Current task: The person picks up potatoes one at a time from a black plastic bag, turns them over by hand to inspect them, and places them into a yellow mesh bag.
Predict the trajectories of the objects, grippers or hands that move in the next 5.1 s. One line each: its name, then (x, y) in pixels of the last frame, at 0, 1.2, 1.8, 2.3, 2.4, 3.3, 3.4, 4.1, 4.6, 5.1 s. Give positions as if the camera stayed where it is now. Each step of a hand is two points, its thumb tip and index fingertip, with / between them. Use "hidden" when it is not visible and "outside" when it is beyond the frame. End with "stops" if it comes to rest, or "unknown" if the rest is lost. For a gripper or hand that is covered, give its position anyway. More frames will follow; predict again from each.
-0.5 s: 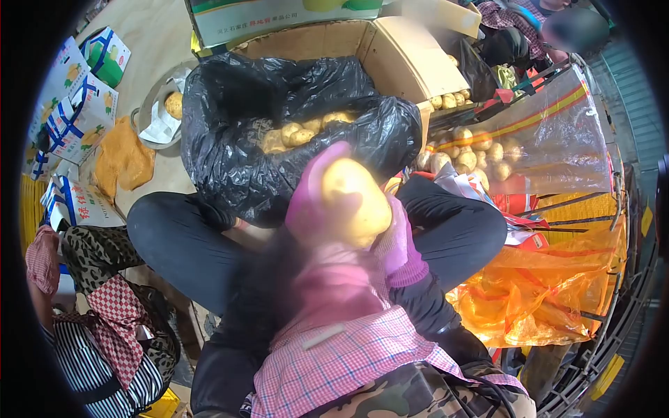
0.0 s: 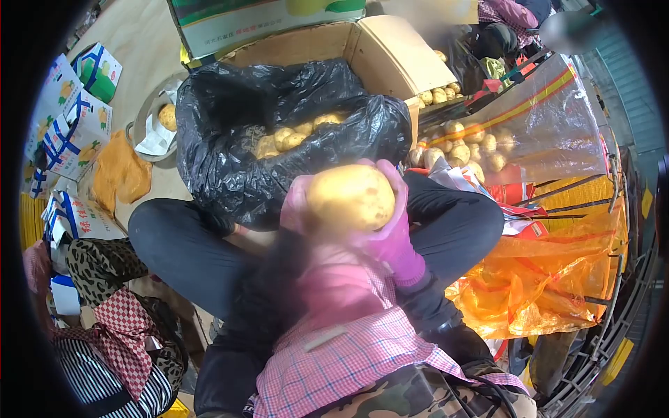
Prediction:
large smooth yellow potato: (350, 199) (612, 102) hidden hidden hidden hidden hidden hidden hidden hidden
large oblong speckled potato: hidden hidden hidden (304, 112) (304, 112) (304, 112) (304, 112) (304, 112) (304, 112) (284, 103)
black plastic bag: (284, 139) (284, 139) (254, 135) (266, 128) (275, 129) (303, 124) (303, 131) (301, 125) stops
brown cardboard box: (310, 110) (310, 110) (310, 110) (310, 110) (310, 110) (307, 122) (308, 129) (303, 125) stops
left hand: (344, 199)/(345, 180) (287, 152)/(280, 121) (300, 159)/(291, 141) (295, 158)/(289, 139) (292, 158)/(287, 138) (414, 110)/(414, 109) (426, 131)/(425, 129) (369, 213)/(377, 209) (261, 152)/(258, 120) (264, 154)/(268, 130)
right hand: (333, 237)/(383, 164) (609, 104)/(627, 124) (303, 111)/(298, 108) (302, 90)/(293, 82) (318, 98)/(317, 92) (383, 69)/(381, 70) (389, 94)/(384, 91) (308, 102)/(302, 103) (285, 122)/(294, 107) (290, 100)/(287, 87)

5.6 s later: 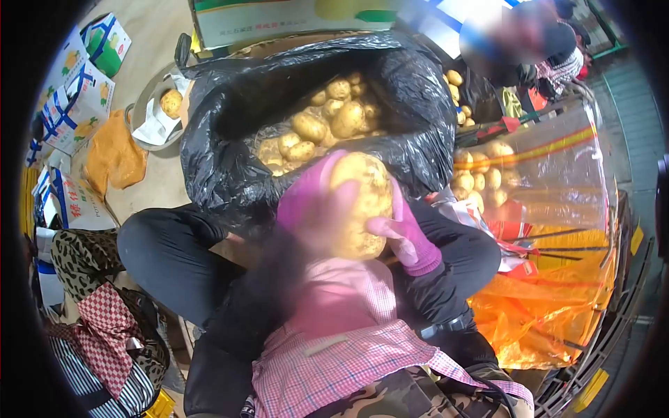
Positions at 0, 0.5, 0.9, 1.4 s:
large oblong speckled potato: (359, 205) (367, 241) (378, 236) (368, 237)
left hand: (346, 189)/(346, 157) (322, 177)/(357, 176) (331, 185)/(361, 187) (340, 214)/(350, 188)
right hand: (383, 217)/(368, 167) (392, 211)/(355, 210) (419, 216)/(373, 212) (384, 275)/(397, 222)

